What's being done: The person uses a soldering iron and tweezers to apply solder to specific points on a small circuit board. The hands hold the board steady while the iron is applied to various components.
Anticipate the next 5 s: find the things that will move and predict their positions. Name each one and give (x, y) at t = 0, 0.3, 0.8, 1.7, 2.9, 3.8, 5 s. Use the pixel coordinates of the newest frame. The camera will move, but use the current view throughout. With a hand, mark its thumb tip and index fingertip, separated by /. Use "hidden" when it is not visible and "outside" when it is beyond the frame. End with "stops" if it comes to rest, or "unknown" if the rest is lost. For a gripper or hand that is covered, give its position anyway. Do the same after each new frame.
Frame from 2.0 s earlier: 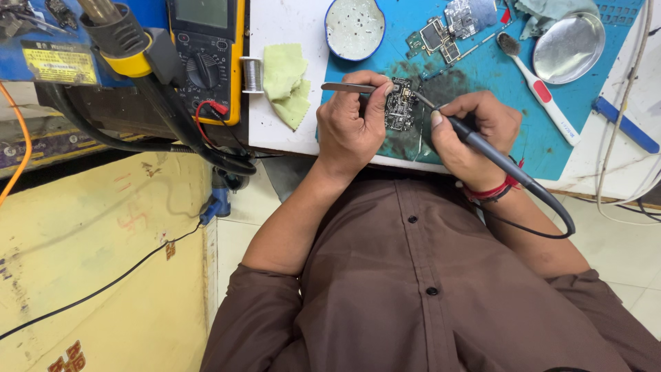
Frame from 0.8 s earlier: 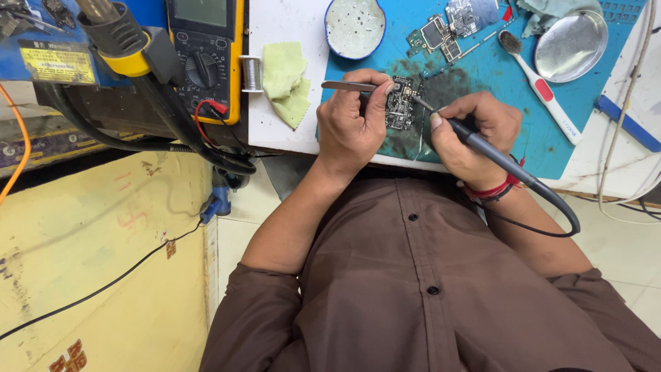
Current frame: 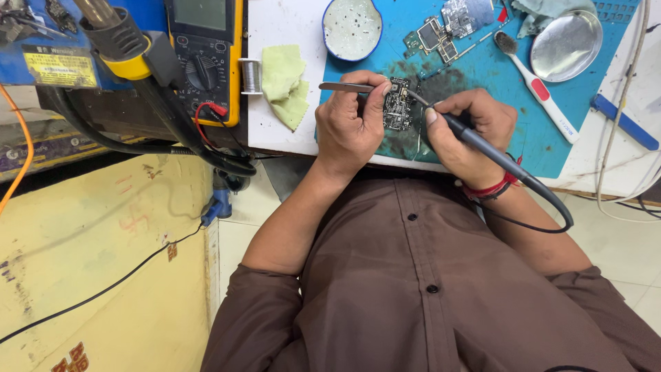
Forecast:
soldering iron: (479, 144) (480, 145) (482, 146) (474, 145) (473, 145) (434, 142) (474, 144)
right hand: (433, 110)/(446, 111) (434, 109)/(446, 110) (434, 113)/(445, 114) (427, 114)/(438, 110) (426, 113)/(437, 110) (403, 123)/(413, 88) (433, 112)/(445, 113)

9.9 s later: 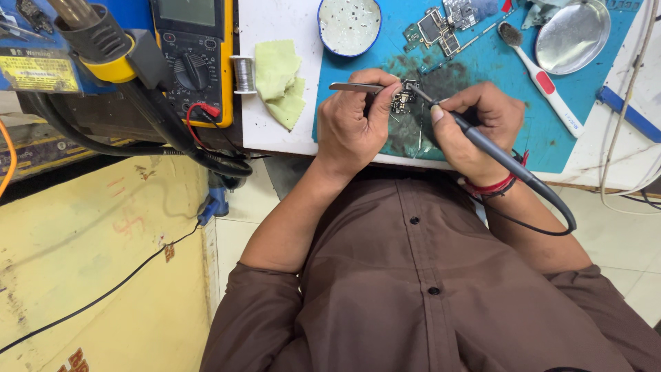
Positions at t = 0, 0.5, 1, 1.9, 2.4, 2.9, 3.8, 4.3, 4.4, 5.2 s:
soldering iron: (484, 143) (487, 144) (482, 142) (483, 144) (482, 144) (484, 144) (486, 143) (489, 135) (475, 142) (432, 139)
metal tweezers: (362, 88) (361, 88) (361, 87) (362, 87) (362, 87) (361, 88) (360, 87) (361, 85) (355, 88) (311, 88)
small black circuit board: (403, 97) (402, 98) (403, 96) (403, 97) (403, 97) (402, 96) (401, 97) (403, 98) (401, 99) (381, 91)
left hand: (397, 86)/(387, 84) (397, 86)/(387, 84) (397, 85)/(388, 83) (396, 84)/(387, 83) (397, 86)/(388, 84) (396, 84)/(387, 83) (395, 85)/(386, 84) (395, 86)/(386, 85) (390, 85)/(383, 82) (348, 80)/(340, 70)
right hand: (440, 107)/(451, 111) (442, 106)/(453, 107) (440, 107)/(451, 107) (437, 108)/(449, 110) (436, 110)/(447, 111) (438, 109)/(450, 110) (441, 107)/(453, 110) (447, 100)/(452, 98) (441, 104)/(443, 87) (396, 125)/(415, 75)

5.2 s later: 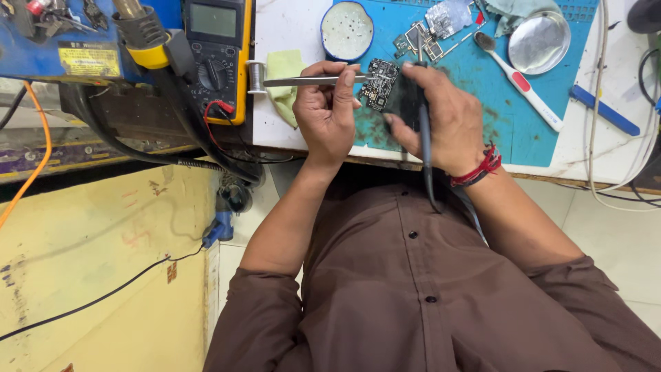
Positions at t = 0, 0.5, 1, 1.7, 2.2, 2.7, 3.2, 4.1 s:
soldering iron: (424, 126) (433, 111) (461, 131) (455, 134) (455, 135) (456, 134) (459, 132) (462, 134)
metal tweezers: (315, 81) (323, 75) (334, 73) stops
small black circuit board: (378, 84) (387, 65) (382, 66) (386, 64) stops
left hand: (349, 73)/(341, 65) (361, 71)/(354, 67) (369, 71)/(364, 71) stops
right hand: (392, 115)/(408, 67) (400, 89)/(419, 48) (424, 109)/(432, 104) (416, 111)/(428, 109) (416, 111)/(428, 109) (418, 110)/(428, 109) stops

